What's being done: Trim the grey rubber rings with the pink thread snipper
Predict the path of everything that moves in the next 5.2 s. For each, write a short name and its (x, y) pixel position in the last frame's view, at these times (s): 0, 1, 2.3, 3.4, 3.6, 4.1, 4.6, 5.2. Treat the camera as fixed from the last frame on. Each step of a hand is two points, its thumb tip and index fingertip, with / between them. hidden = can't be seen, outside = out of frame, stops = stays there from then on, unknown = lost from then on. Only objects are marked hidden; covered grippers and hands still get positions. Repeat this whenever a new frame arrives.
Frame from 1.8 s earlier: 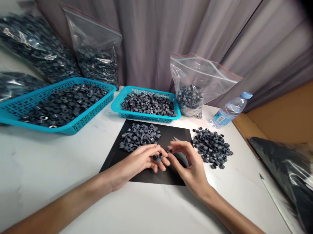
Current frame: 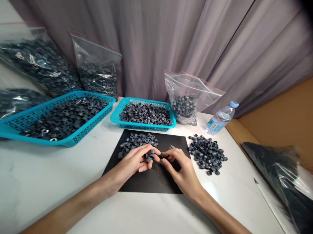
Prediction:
handful of grey rubber rings: (150, 156) (155, 164) (156, 169) (157, 169) (156, 166) (158, 165) (157, 169) (156, 169)
grey rubber ring: (161, 156) (167, 158) (165, 161) (162, 162) (161, 163) hidden hidden hidden
left hand: (154, 145)/(161, 153) (165, 167)/(166, 168) (159, 153)/(166, 162) (157, 155)/(161, 158) (156, 154)/(160, 156) (168, 168)/(168, 164) (169, 172)/(167, 167) (158, 154)/(163, 162)
right hand: (164, 161)/(162, 158) (169, 163)/(170, 153) (168, 166)/(163, 159) (167, 167)/(162, 158) (167, 167)/(163, 159) (170, 157)/(167, 150) (157, 148)/(155, 144) (160, 149)/(161, 148)

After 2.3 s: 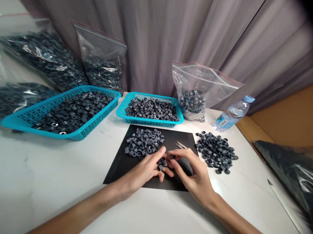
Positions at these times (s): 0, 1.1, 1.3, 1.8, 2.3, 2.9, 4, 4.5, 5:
handful of grey rubber rings: (162, 164) (163, 164) (162, 161) (164, 161) (163, 164) (162, 164) (160, 160) (156, 159) (157, 158)
grey rubber ring: hidden hidden hidden hidden (161, 141) (164, 141) (165, 151) (168, 149) (168, 147)
left hand: (165, 148)/(172, 158) (164, 150)/(167, 153) (163, 149)/(166, 151) (175, 164)/(175, 159) (176, 168)/(173, 163) (164, 149)/(169, 158) (165, 148)/(166, 155) (163, 147)/(163, 155) (168, 156)/(168, 159)
right hand: (175, 161)/(170, 154) (174, 162)/(168, 153) (174, 162)/(169, 154) (177, 152)/(174, 145) (163, 143)/(161, 139) (167, 144)/(166, 143) (169, 149)/(167, 149) (168, 149)/(163, 149) (167, 148)/(166, 149)

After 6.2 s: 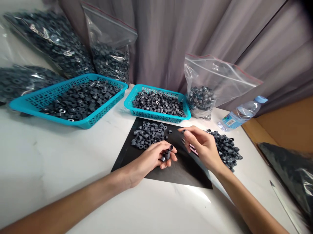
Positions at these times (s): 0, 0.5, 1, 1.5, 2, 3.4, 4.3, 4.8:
grey rubber ring: (170, 131) (170, 131) (170, 131) (170, 131) (170, 131) (170, 131) (169, 130) (173, 137)
left hand: (170, 144)/(176, 151) (168, 142)/(170, 152) (169, 147)/(173, 153) (169, 142)/(173, 149) (170, 141)/(173, 149) (169, 142)/(175, 151) (167, 142)/(173, 152) (170, 139)/(176, 152)
right hand: (184, 134)/(178, 133) (171, 154)/(172, 158) (172, 147)/(176, 158) (181, 142)/(176, 145) (172, 149)/(170, 147) (178, 141)/(176, 141) (177, 144)/(171, 131) (175, 145)/(171, 141)

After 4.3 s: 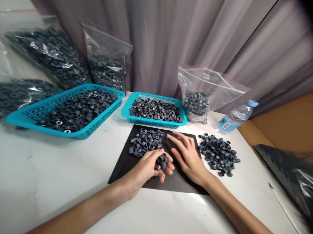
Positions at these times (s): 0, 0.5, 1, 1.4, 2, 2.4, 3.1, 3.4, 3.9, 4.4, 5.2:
handful of grey rubber rings: (162, 162) (164, 162) (164, 157) (161, 158) (162, 162) (147, 143) (151, 145) (153, 147) (157, 154) (161, 162) (163, 163)
grey rubber ring: (167, 136) (171, 143) (174, 146) (163, 151) hidden hidden hidden hidden hidden hidden hidden
grey rubber ring: hidden hidden hidden hidden hidden (156, 155) (160, 160) hidden hidden hidden (178, 155)
left hand: (165, 149)/(172, 160) (168, 147)/(174, 159) (165, 148)/(173, 151) (164, 146)/(169, 150) (167, 150)/(171, 160) (155, 134)/(154, 142) (155, 135)/(161, 140) (157, 139)/(164, 142) (160, 137)/(167, 149) (165, 146)/(169, 158) (173, 153)/(178, 155)
right hand: (175, 150)/(168, 138) (173, 152)/(169, 148) (176, 150)/(175, 145) (168, 160)/(164, 154) (173, 151)/(165, 145) (167, 161)/(157, 153) (164, 164)/(159, 160) (165, 162)/(159, 160) (174, 152)/(167, 150) (178, 156)/(172, 155) (178, 160)/(174, 151)

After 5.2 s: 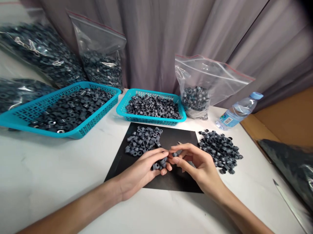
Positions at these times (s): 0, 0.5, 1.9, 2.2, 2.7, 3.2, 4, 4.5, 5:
grey rubber ring: (175, 154) (173, 154) hidden (182, 152) (176, 152) (176, 152) (170, 160) (168, 164) (169, 161)
left hand: (170, 152)/(175, 154) (172, 152)/(176, 153) (169, 152)/(176, 157) (167, 151)/(176, 157) (165, 149)/(173, 154) (166, 150)/(175, 153) (164, 151)/(170, 153) (166, 151)/(173, 154) (164, 152)/(169, 153)
right hand: (175, 159)/(171, 150) (176, 158)/(171, 148) (180, 155)/(178, 155) (181, 156)/(179, 152) (179, 155)/(174, 150) (179, 155)/(177, 151) (173, 164)/(168, 157) (173, 168)/(166, 162) (174, 167)/(164, 156)

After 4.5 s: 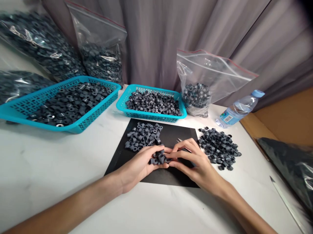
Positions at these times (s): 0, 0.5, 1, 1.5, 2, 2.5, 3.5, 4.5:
grey rubber ring: hidden hidden hidden (158, 142) (166, 144) (174, 146) (172, 152) (173, 152)
left hand: (165, 147)/(172, 150) (164, 148)/(169, 149) (164, 145)/(175, 153) (165, 149)/(167, 158) (165, 148)/(168, 158) (164, 145)/(173, 155) (168, 149)/(171, 154) (166, 148)/(174, 153)
right hand: (173, 164)/(166, 157) (173, 163)/(164, 151) (181, 148)/(172, 144) (173, 155)/(162, 142) (170, 155)/(164, 153) (176, 150)/(177, 150) (175, 156)/(172, 152) (174, 156)/(170, 151)

